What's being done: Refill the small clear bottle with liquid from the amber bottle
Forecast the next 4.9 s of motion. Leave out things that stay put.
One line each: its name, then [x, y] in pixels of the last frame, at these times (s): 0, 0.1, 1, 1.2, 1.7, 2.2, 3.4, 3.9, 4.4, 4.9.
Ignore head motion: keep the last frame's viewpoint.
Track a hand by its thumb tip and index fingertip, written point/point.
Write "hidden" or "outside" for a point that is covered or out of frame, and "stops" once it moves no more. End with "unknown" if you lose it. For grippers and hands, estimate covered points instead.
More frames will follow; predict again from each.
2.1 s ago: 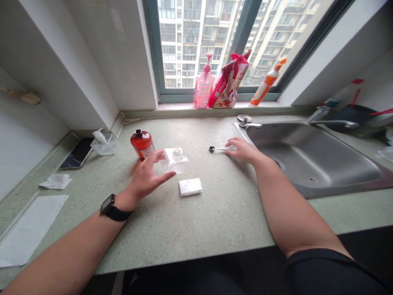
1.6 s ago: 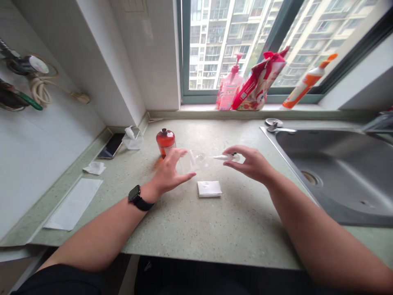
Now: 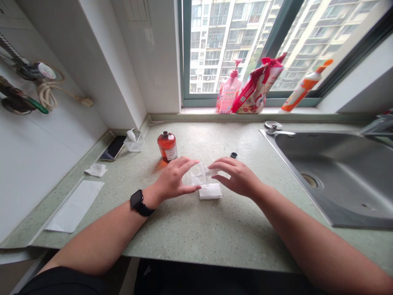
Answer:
small clear bottle: [195, 175] [195, 175] [195, 174] [193, 173] [190, 168] [190, 167] [195, 177] [154, 141] [125, 152] [125, 153]
white pump head: [214, 172] [214, 172] [214, 172] [212, 168] [209, 161] [208, 161] [211, 180] [165, 134] [120, 141] [121, 142]
left hand: [201, 188]/[202, 163] [202, 188]/[201, 163] [200, 185]/[200, 162] [200, 184]/[198, 160] [199, 180]/[194, 156] [200, 181]/[194, 157] [202, 188]/[200, 167] [164, 153]/[149, 130] [134, 154]/[117, 149] unknown
right hand: [212, 174]/[209, 172] [212, 175]/[209, 172] [213, 178]/[217, 176] [218, 171]/[212, 169] [235, 147]/[211, 160] [239, 145]/[213, 161] [202, 186]/[204, 176] [213, 171]/[212, 151] [229, 153]/[228, 145] [232, 160]/[230, 155]

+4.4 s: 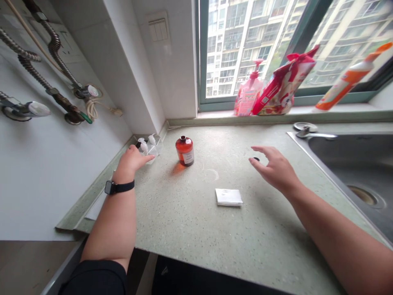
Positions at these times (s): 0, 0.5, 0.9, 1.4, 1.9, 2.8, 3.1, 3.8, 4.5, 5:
amber bottle: [185, 151] [185, 151] [185, 151] [185, 151] [203, 165] [219, 187] [217, 183] [218, 187] [184, 150] [166, 145]
black bottle cap: [256, 159] [255, 161] [255, 163] [240, 167] [242, 160] [232, 174] [226, 165] [231, 172] [187, 140] [166, 135]
right hand: [250, 158]/[248, 149] [254, 165]/[250, 160] [254, 165]/[250, 162] [236, 171]/[232, 167] [244, 162]/[249, 159] [238, 176]/[233, 166] [254, 161]/[244, 157] [238, 173]/[230, 161] [252, 160]/[251, 149] [243, 163]/[240, 158]

